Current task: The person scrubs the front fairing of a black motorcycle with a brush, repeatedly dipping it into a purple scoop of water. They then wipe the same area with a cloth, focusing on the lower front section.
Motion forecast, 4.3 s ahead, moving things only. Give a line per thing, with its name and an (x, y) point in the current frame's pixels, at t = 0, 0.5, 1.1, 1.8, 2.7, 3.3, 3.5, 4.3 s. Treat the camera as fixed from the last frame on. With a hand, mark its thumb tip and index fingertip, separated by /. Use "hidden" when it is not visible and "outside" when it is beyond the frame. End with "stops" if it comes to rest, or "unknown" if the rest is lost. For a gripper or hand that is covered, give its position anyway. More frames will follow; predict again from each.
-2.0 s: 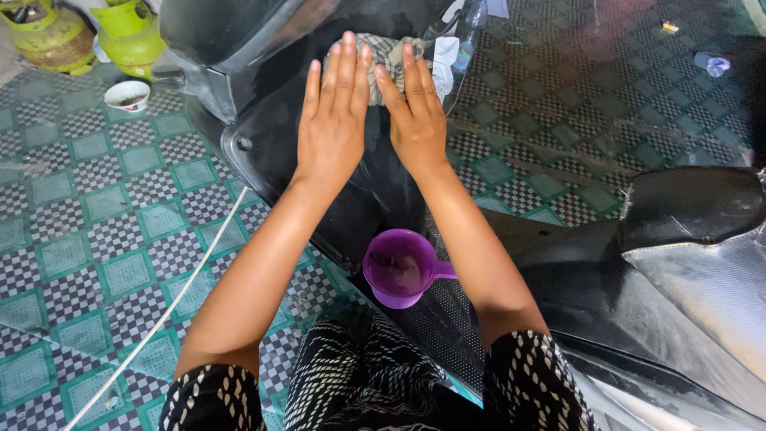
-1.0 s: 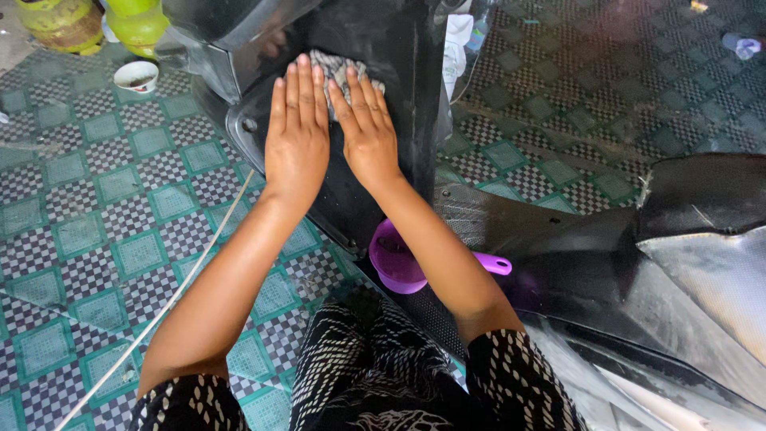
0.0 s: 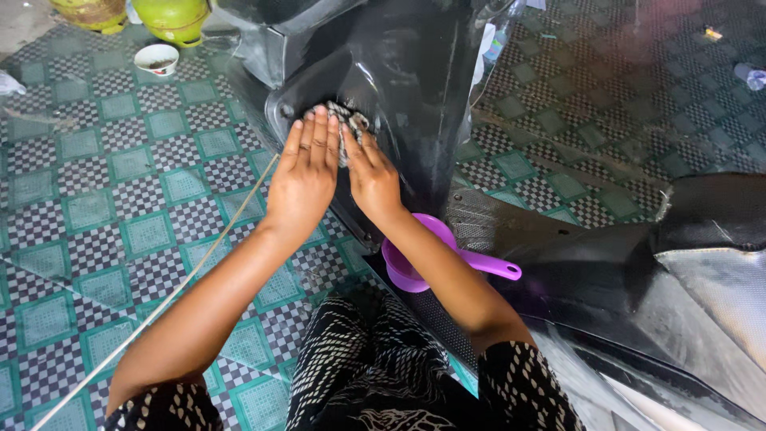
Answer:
gray patterned cloth: (343, 129) (321, 127) (314, 118) (338, 105) (376, 116) (403, 109) (407, 133) (437, 132)
left hand: (326, 159)/(328, 115) (309, 163)/(307, 118) (299, 155)/(294, 105) (320, 141)/(320, 94) (353, 144)/(358, 100) (374, 124)/(386, 81) (381, 151)/(393, 112) (410, 139)/(433, 103)
right hand: (351, 156)/(345, 125) (338, 158)/(329, 129) (333, 145)/(319, 116) (353, 136)/(341, 105) (389, 142)/(376, 111) (412, 138)/(399, 110) (418, 160)/(406, 134) (434, 155)/(436, 130)

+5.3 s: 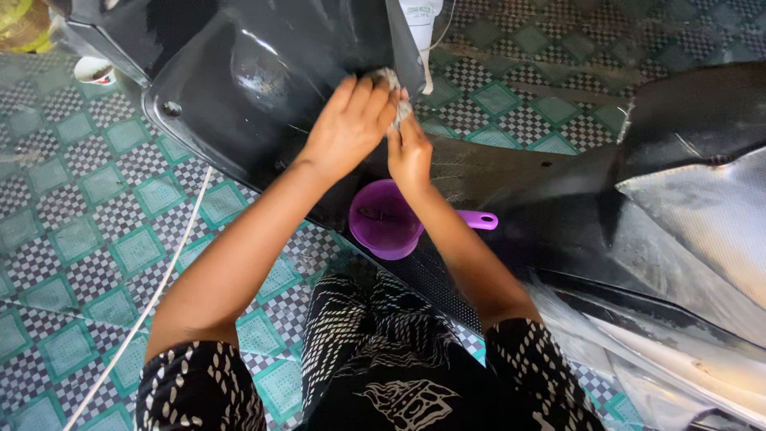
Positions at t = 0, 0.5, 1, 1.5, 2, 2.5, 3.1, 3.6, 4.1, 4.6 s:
gray patterned cloth: (390, 96) (397, 97) (405, 83) (399, 107) (361, 29) (351, 25) (333, 22) (315, 18) (330, 70) (261, 86)
left hand: (381, 116)/(391, 86) (390, 112)/(398, 83) (390, 85)/(398, 56) (391, 111)/(401, 85) (343, 47)/(360, 9) (332, 53)/(349, 15) (305, 41)/(318, 17) (277, 34)/(276, 27) (298, 93)/(296, 68) (247, 123)/(238, 85)
right hand: (392, 125)/(399, 102) (395, 131)/(398, 116) (397, 111)/(406, 87) (392, 134)/(401, 112) (346, 85)/(376, 41) (348, 70)/(366, 34) (352, 65)/(337, 25) (340, 62)/(303, 27) (353, 104)/(318, 75) (290, 122)/(268, 91)

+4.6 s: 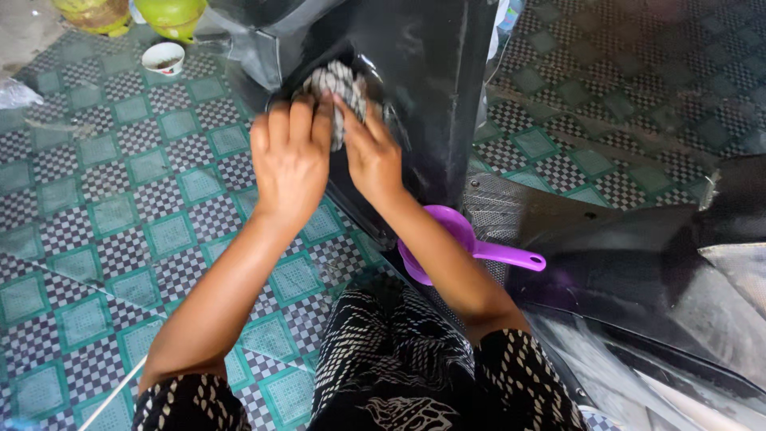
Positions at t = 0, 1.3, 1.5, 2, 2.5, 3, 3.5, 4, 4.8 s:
gray patterned cloth: (337, 96) (276, 72) (275, 76) (285, 69) (286, 59) (319, 157) (307, 120) (306, 126) (281, 97)
left hand: (320, 127)/(322, 92) (283, 126)/(264, 104) (280, 124)/(260, 104) (289, 117)/(279, 97) (289, 115)/(271, 88) (333, 183)/(317, 168) (314, 160)/(298, 143) (332, 161)/(308, 142) (320, 145)/(305, 125)
right hand: (351, 131)/(341, 101) (276, 121)/(249, 95) (276, 126)/(253, 98) (276, 119)/(262, 90) (283, 113)/(260, 85) (320, 202)/(304, 178) (310, 170)/(285, 151) (299, 173)/(270, 148) (293, 147)/(265, 112)

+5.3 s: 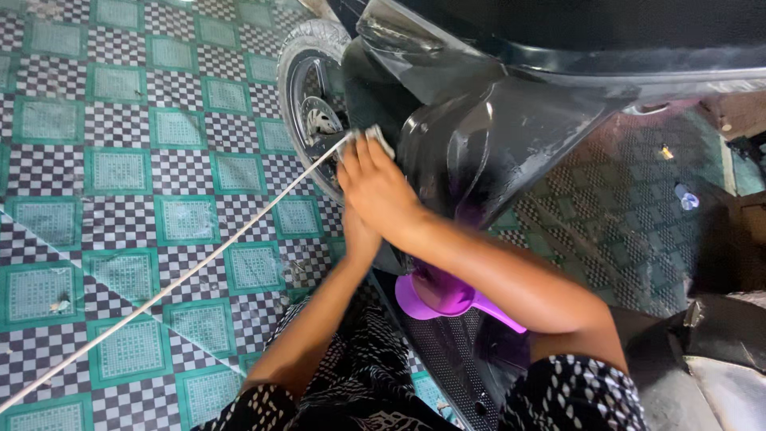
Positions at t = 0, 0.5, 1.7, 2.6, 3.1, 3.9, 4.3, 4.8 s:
gray patterned cloth: (363, 146) (360, 90) (386, 151) (377, 66) (404, 173) (410, 203) (418, 187) (436, 163)
left hand: (381, 194)/(376, 179) (362, 147)/(355, 123) (390, 196)/(378, 164) (370, 113)/(360, 70) (384, 195)/(394, 164) (393, 219)/(405, 185) (400, 209)/(413, 175) (411, 180)/(427, 146)
right hand: (354, 185)/(349, 156) (348, 127)/(339, 97) (385, 196)/(366, 169) (372, 87)/(364, 46) (419, 201)/(425, 176) (411, 234)/(424, 200) (413, 218)/(429, 187) (429, 193)/(444, 159)

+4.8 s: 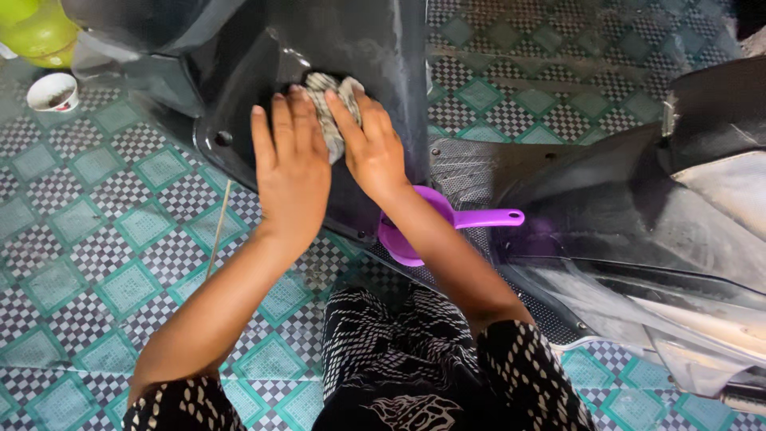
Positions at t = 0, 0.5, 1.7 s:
gray patterned cloth: (329, 108) (360, 114) (373, 53)
left hand: (314, 144)/(302, 101) (342, 141)/(338, 93) (355, 64)/(379, 20)
right hand: (354, 136)/(332, 98) (381, 130)/(364, 98) (392, 84)/(387, 30)

